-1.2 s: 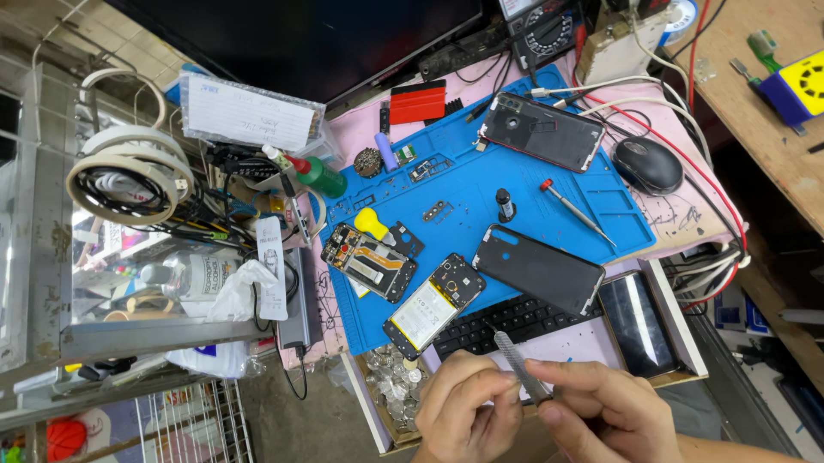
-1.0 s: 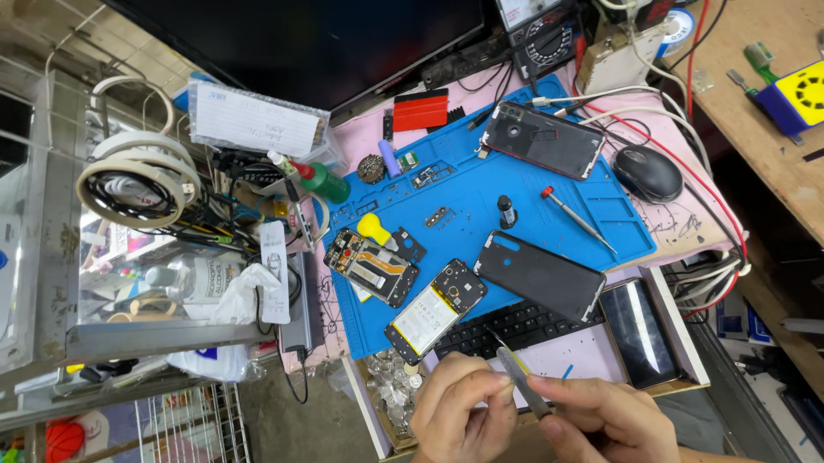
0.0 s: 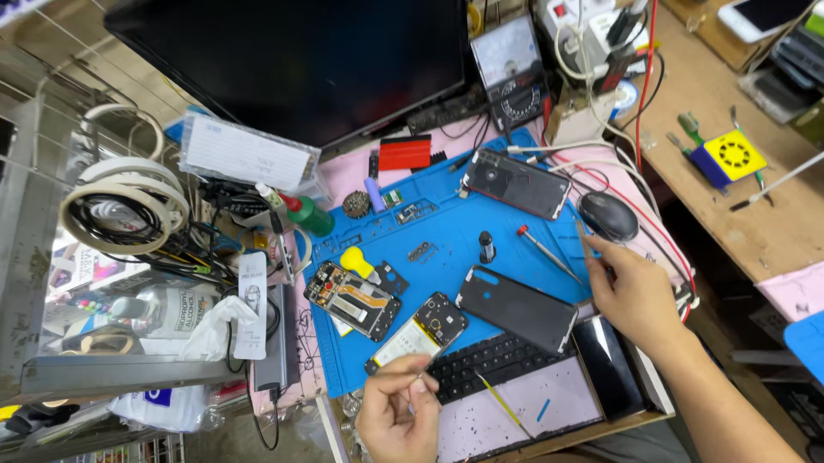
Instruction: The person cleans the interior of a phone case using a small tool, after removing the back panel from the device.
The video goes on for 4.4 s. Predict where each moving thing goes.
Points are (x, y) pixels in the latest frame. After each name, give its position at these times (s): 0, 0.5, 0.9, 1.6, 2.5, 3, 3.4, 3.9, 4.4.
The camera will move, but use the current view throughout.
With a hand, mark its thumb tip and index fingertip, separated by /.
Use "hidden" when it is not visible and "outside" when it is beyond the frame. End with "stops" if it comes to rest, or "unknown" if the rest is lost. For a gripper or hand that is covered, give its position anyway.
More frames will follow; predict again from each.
metal nail file with pink handle: (590, 255) (598, 242) (608, 241) stops
black phone back cover: (518, 310) (518, 310) (525, 297) (539, 303) (532, 348) (533, 350) stops
left hand: (423, 379)/(414, 374) (432, 358)/(418, 337) (447, 348)/(446, 344) (455, 345)/(450, 339) (479, 370)/(482, 352) (475, 380)/(481, 360) (472, 380)/(475, 366) (475, 381)/(482, 364) (480, 388)/(485, 359)
right hand: (592, 254)/(592, 232) (601, 248)/(599, 232) (574, 324)/(570, 343) (576, 335)/(570, 346) (578, 384)/(582, 395) (578, 384)/(581, 398) (579, 389)/(581, 402) (579, 390)/(581, 401) (584, 391)/(587, 402)

